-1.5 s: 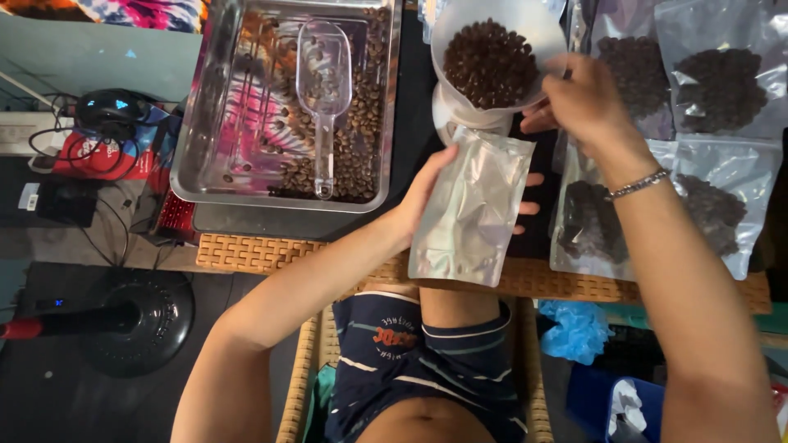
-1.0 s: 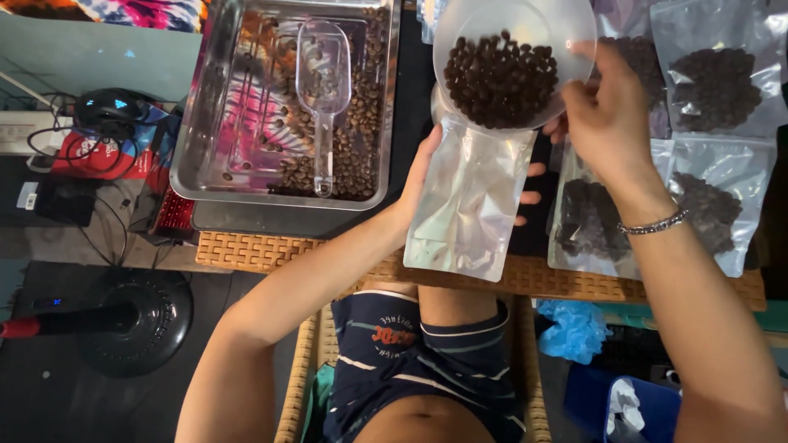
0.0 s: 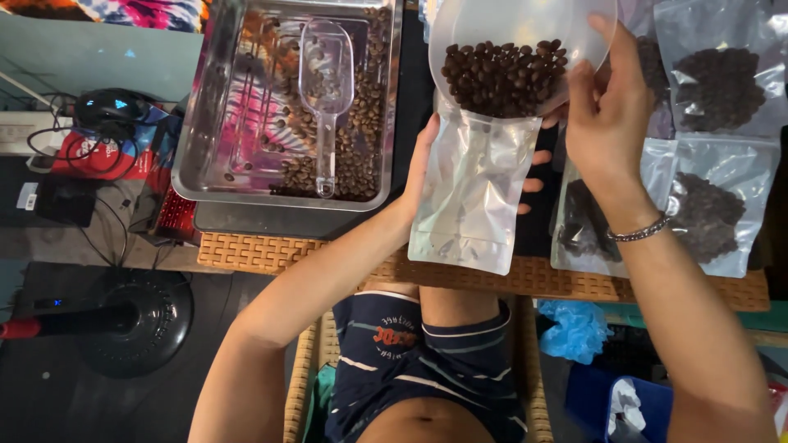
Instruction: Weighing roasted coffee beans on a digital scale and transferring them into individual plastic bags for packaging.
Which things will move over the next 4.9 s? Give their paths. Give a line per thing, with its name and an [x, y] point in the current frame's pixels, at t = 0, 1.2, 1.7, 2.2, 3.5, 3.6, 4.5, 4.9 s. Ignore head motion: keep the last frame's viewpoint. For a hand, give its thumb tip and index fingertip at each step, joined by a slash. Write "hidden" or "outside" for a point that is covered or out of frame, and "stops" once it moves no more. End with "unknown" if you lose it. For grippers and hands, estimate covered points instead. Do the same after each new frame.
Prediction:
translucent plastic bowl: [522, 47] [532, 34] [523, 31] hidden [530, 52] [540, 51] [504, 42] [509, 68]
clear zip pouch: [473, 191] [476, 185] [475, 182] [474, 183] [469, 180] [469, 181] [448, 201] [436, 125]
left hand: [435, 117]/[532, 132] [373, 137]/[451, 144] [367, 152]/[444, 155] [368, 157]/[445, 158] [419, 109]/[523, 114] [419, 109]/[524, 114] [393, 156]/[486, 134] [363, 78]/[433, 50]
right hand: [584, 59]/[591, 22] [579, 61]/[593, 20] [585, 63]/[604, 16] [586, 68]/[612, 20] [584, 89]/[626, 46] [587, 85]/[636, 41] [544, 78]/[551, 49] [523, 109]/[519, 78]

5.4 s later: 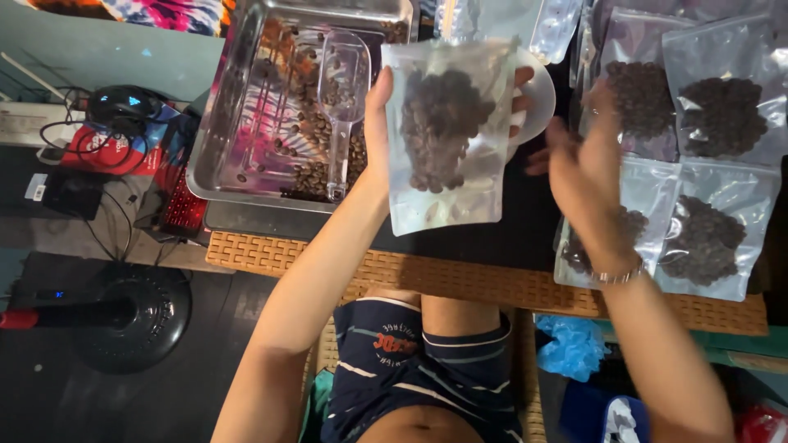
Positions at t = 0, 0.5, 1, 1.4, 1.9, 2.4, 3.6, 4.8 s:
clear zip pouch: [448, 135] [492, 199] [483, 209] [480, 208] [486, 207] [497, 206] [592, 111] outside
left hand: [389, 71]/[461, 70] [470, 143]/[477, 136] [457, 156]/[457, 148] [484, 158]/[475, 152] [496, 157]/[487, 152] [473, 157]/[472, 158] [470, 5]/outside unknown
right hand: [557, 120]/[596, 81] [543, 151]/[544, 161] [531, 162]/[537, 158] [502, 158]/[516, 152] [496, 153]/[512, 155] [523, 151]/[523, 168] [601, 147]/[589, 132] outside

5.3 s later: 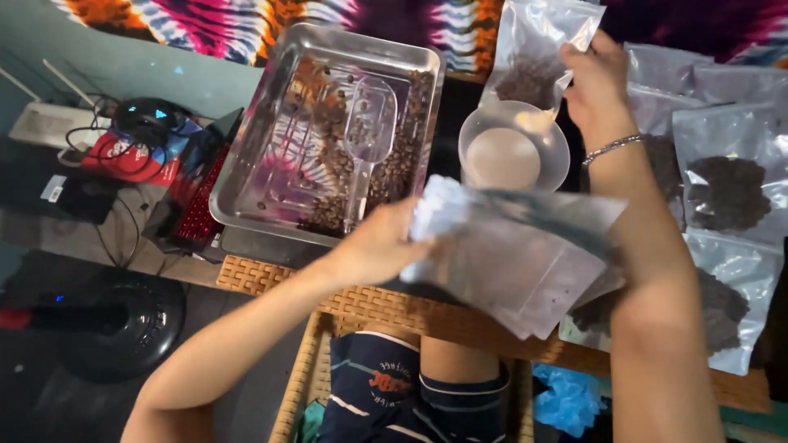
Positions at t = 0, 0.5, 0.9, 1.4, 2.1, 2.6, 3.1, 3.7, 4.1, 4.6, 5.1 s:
clear zip pouch: [539, 59] [535, 61] [531, 87] stops
stack of empty zip pouches: [515, 252] [488, 274] [510, 273] [507, 272] [496, 280] [498, 284] [503, 282] [502, 276] [510, 271] [503, 274] [472, 289]
left hand: [433, 248]/[444, 231] [453, 272]/[427, 233] [464, 267]/[463, 224] [474, 317]/[454, 252] [465, 315]/[457, 264] [465, 312]/[455, 260] [468, 311]/[463, 248] [501, 316]/[500, 288] [495, 314]/[495, 287] [492, 315]/[490, 285] [314, 196]/[310, 186]
right hand: [559, 50]/[564, 27] [550, 72]/[570, 49] [579, 121]/[610, 114] [477, 324]/[495, 282] [511, 231]/[531, 224] [497, 214]/[514, 192] [503, 334]/[521, 222] [505, 273]/[517, 221] [517, 310]/[516, 289] [509, 315]/[511, 302] [452, 249]/[442, 232]

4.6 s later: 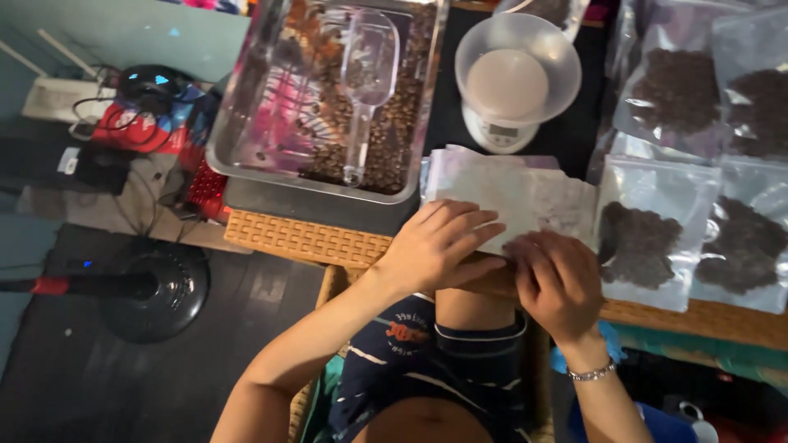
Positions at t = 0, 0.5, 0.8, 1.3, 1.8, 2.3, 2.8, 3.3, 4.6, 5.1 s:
stack of empty zip pouches: [508, 203] [471, 215] stops
clear plastic scoop: [367, 81] [367, 81] [367, 81] [374, 111] [417, 133] [405, 186] [381, 172] [407, 194] [411, 169] [410, 170]
left hand: [501, 255]/[498, 224] [312, 143]/[307, 133] [326, 144]/[332, 139] [309, 87]/[317, 59] [340, 76]/[343, 85] [341, 119]/[354, 130] [350, 103]/[368, 120] [402, 79]/[402, 46] [398, 92]/[405, 100] [407, 73]/[421, 84]
right hand: [520, 256]/[522, 244] [458, 188]/[446, 169] [375, 145]/[353, 137] [374, 146]/[371, 120] [432, 121]/[437, 103] [416, 185]/[414, 167] [392, 219]/[395, 200] [423, 251]/[434, 236] [416, 231]/[428, 214] [416, 233]/[428, 218]

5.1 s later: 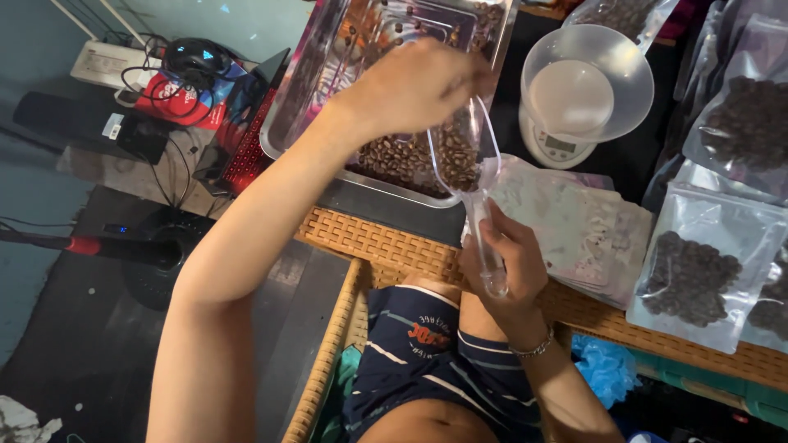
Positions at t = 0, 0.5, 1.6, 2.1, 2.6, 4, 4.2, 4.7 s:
left hand: [485, 76]/[494, 88] [401, 192]/[406, 128] [475, 140]/[492, 127] [477, 2]/outside [485, 27]/[501, 23] [426, 122]/[433, 110] [450, 91]/[454, 86] [485, 150]/[497, 123]
right hand: [466, 239]/[484, 227] [471, 232]/[486, 222] [469, 236]/[486, 232] [470, 242]/[483, 222] [475, 239]/[495, 219] [481, 228]/[495, 218] [477, 233]/[491, 219] [475, 234]/[490, 220]

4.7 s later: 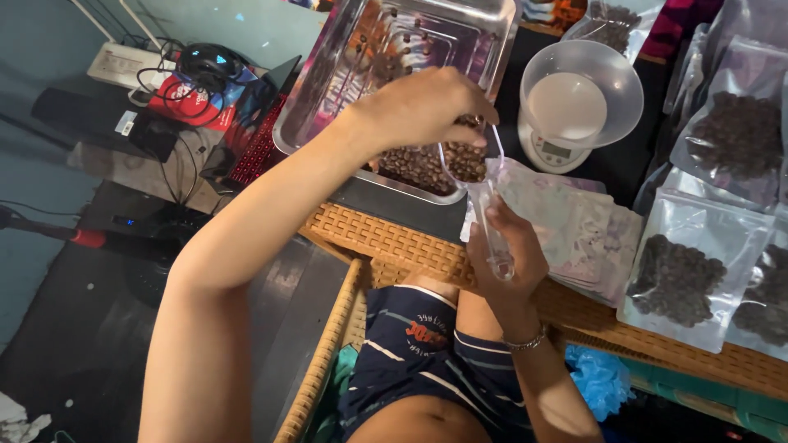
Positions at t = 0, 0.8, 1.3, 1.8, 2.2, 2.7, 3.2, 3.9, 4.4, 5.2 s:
clear plastic scoop: [477, 170] [488, 159] [485, 161] [477, 167] [477, 170] [478, 168] [490, 162] [487, 164] [485, 163] [479, 172]
left hand: [485, 148]/[497, 124] [417, 187]/[435, 142] [433, 175]/[444, 169] [434, 95]/[442, 93] [478, 141]/[497, 124] [468, 97]/[506, 104] [448, 60]/[457, 32] [438, 195]/[454, 157] [432, 171]/[442, 164] [483, 141]/[502, 120]

